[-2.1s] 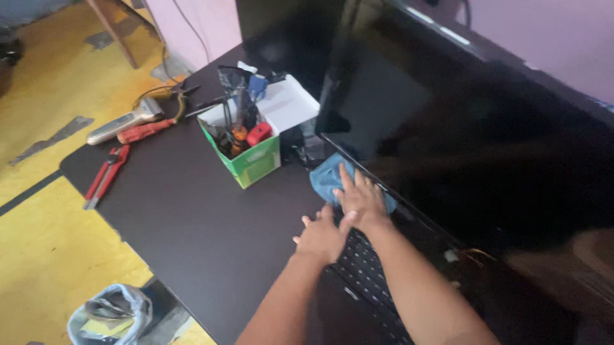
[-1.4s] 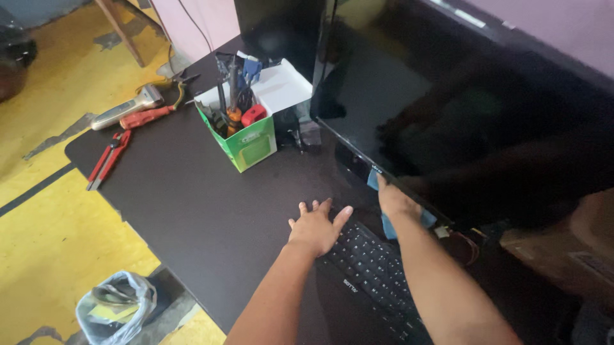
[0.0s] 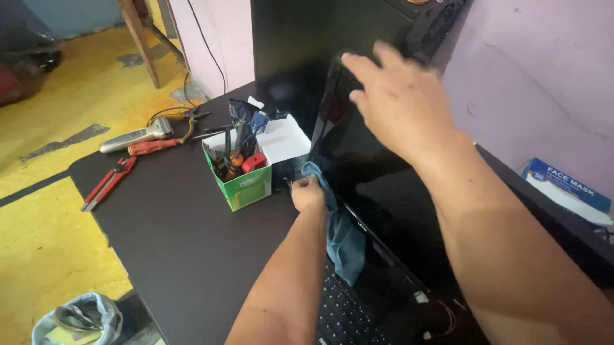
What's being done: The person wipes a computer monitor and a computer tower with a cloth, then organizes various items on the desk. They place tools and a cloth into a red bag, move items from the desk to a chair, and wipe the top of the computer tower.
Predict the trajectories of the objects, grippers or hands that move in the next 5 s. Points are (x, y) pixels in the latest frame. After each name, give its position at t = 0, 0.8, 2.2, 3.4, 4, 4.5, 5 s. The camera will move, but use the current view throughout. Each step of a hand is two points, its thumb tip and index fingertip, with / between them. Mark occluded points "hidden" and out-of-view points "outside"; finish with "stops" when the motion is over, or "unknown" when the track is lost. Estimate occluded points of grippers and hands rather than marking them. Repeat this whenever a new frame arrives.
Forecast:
blue cloth: (341, 230) (340, 223) (377, 249) (412, 269) (474, 221) (500, 140) (394, 89)
left hand: (314, 175)/(311, 181) (318, 169)/(307, 174) (374, 229)/(366, 227) (408, 250)/(401, 248) (442, 154)/(463, 162) (389, 90)/(381, 59) (367, 100)/(368, 59)
right hand: (359, 98)/(351, 60) (376, 86)/(349, 57) (386, 63)/(368, 42) (388, 71)/(371, 45) (425, 226)/(374, 220) (480, 119)/(508, 87) (378, 53)/(394, 47)

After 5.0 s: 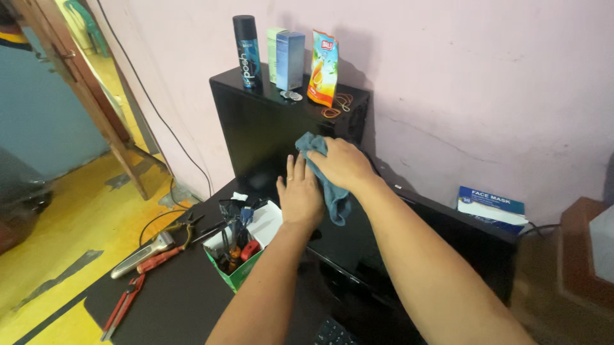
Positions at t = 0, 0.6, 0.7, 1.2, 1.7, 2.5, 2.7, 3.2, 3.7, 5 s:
blue cloth: (326, 177) (405, 209) (434, 221) (535, 273) (341, 302) (235, 337) (227, 341) stops
green cardboard box of tools: (238, 254) (238, 254) (238, 254) (238, 254) (238, 254) (258, 256) (256, 251) (246, 262) (243, 275) outside
left hand: (315, 183)/(307, 155) (311, 179)/(307, 149) (312, 178)/(307, 150) (312, 187)/(308, 150) (300, 253)/(323, 250) (236, 340)/(239, 311) (236, 296)/(226, 276) (227, 252)/(236, 257) (232, 257)/(237, 253) outside
right hand: (310, 154)/(322, 144) (387, 193)/(399, 177) (412, 205)/(423, 188) (517, 249)/(521, 218) (348, 260)/(349, 248) (277, 247)/(282, 254) (275, 247)/(280, 248) (274, 265)/(276, 254) (279, 278)/(280, 264) outside

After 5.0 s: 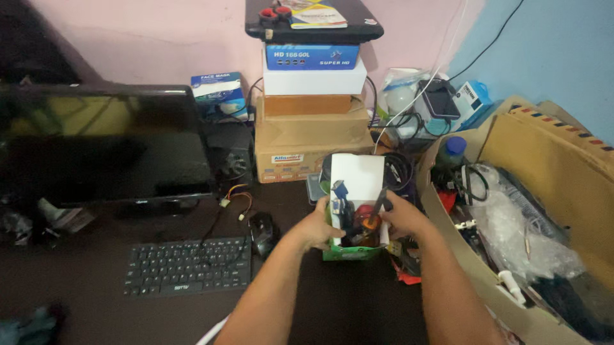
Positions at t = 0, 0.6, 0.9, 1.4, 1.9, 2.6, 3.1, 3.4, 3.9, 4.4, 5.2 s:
green cardboard box of tools: (357, 218) (353, 211) (351, 210) (346, 199) hidden hidden hidden hidden hidden hidden hidden
black plastic bag: (14, 222) (14, 222) (14, 222) (14, 222) (14, 222) (47, 213) outside outside (20, 268) (13, 270) outside
small clear plastic packet: (62, 216) (62, 216) (62, 216) (62, 216) (62, 216) (64, 206) (66, 200) (61, 196) (59, 210) (77, 200) (77, 200)
left hand: (343, 235)/(328, 198) (344, 221)/(323, 192) (339, 206)/(320, 187) (221, 197)/(206, 186) (37, 248)/(29, 244) (15, 233)/outside outside (8, 262)/outside outside outside outside
right hand: (380, 215)/(378, 194) (374, 201)/(376, 185) (388, 163)/(389, 156) (221, 175)/(218, 171) (74, 226)/(78, 220) (2, 164)/(15, 176) (86, 222)/(102, 197) (77, 225)/(87, 187) (104, 226)/(96, 208) (60, 203)/(61, 178) (20, 205)/(20, 200)

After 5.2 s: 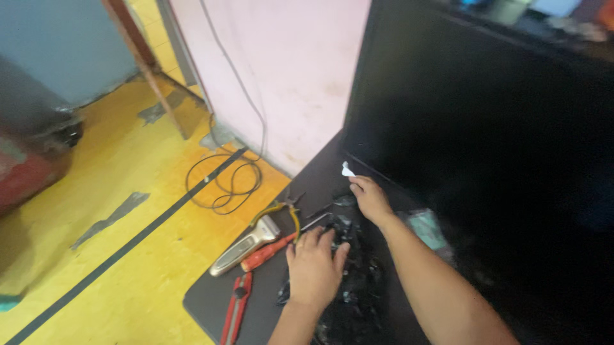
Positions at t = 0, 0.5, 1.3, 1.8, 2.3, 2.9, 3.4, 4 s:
black plastic bag: (350, 278) (339, 287) (339, 287) (334, 260) (409, 254) (337, 317) (310, 317) hidden
small white paper: (346, 170) (455, 229) outside hidden hidden hidden hidden hidden
left hand: (346, 246)/(331, 232) (437, 283)/(420, 258) outside (295, 294)/(284, 282) (284, 268)/(275, 254) (223, 344)/(214, 316) outside outside
right hand: (352, 187)/(351, 180) (462, 229)/(456, 214) outside (291, 275)/(285, 246) (362, 268)/(367, 251) (288, 283)/(298, 253) outside/(179, 334) outside

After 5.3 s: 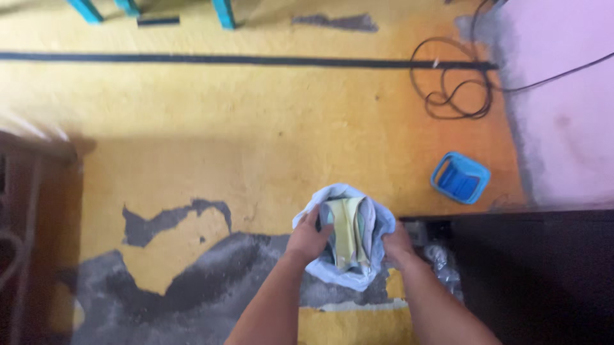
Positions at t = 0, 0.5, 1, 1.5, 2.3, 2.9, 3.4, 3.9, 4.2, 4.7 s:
small bin lined with a plastic bag: (345, 235) (425, 154) (432, 146) (428, 159) (417, 166) stops
left hand: (330, 226)/(314, 202) (434, 176)/(422, 144) (452, 161)/(445, 142) (443, 162)/(438, 150) (462, 74)/(437, 53) outside outside outside outside outside
right hand: (383, 234)/(380, 222) (446, 173)/(448, 163) (438, 180)/(446, 173) (435, 191)/(437, 190) (443, 72)/(429, 90) outside outside outside outside outside

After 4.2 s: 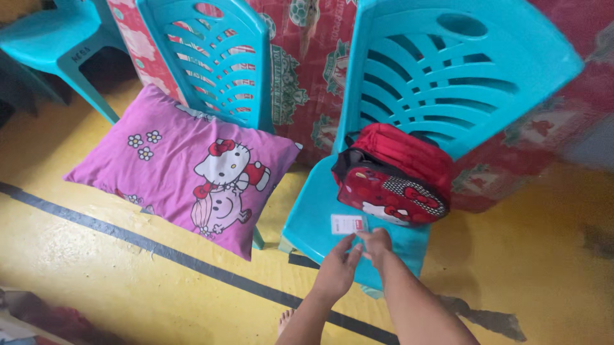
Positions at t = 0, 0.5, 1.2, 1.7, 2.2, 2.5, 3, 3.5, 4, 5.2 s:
white card package with red label: (348, 224) (341, 225) (371, 189) (387, 206) (485, 274) outside hidden hidden hidden hidden
red Hello Kitty backpack: (395, 177) (395, 177) (376, 181) (376, 185) (419, 251) outside hidden hidden hidden hidden
left hand: (360, 248)/(353, 235) (344, 225)/(340, 215) (365, 208)/(364, 197) (369, 215)/(369, 216) (439, 267)/(435, 258) outside unknown
right hand: (357, 231)/(372, 229) (355, 240)/(375, 238) (408, 173)/(415, 171) (405, 188)/(414, 187) (498, 232)/(503, 232) outside unknown

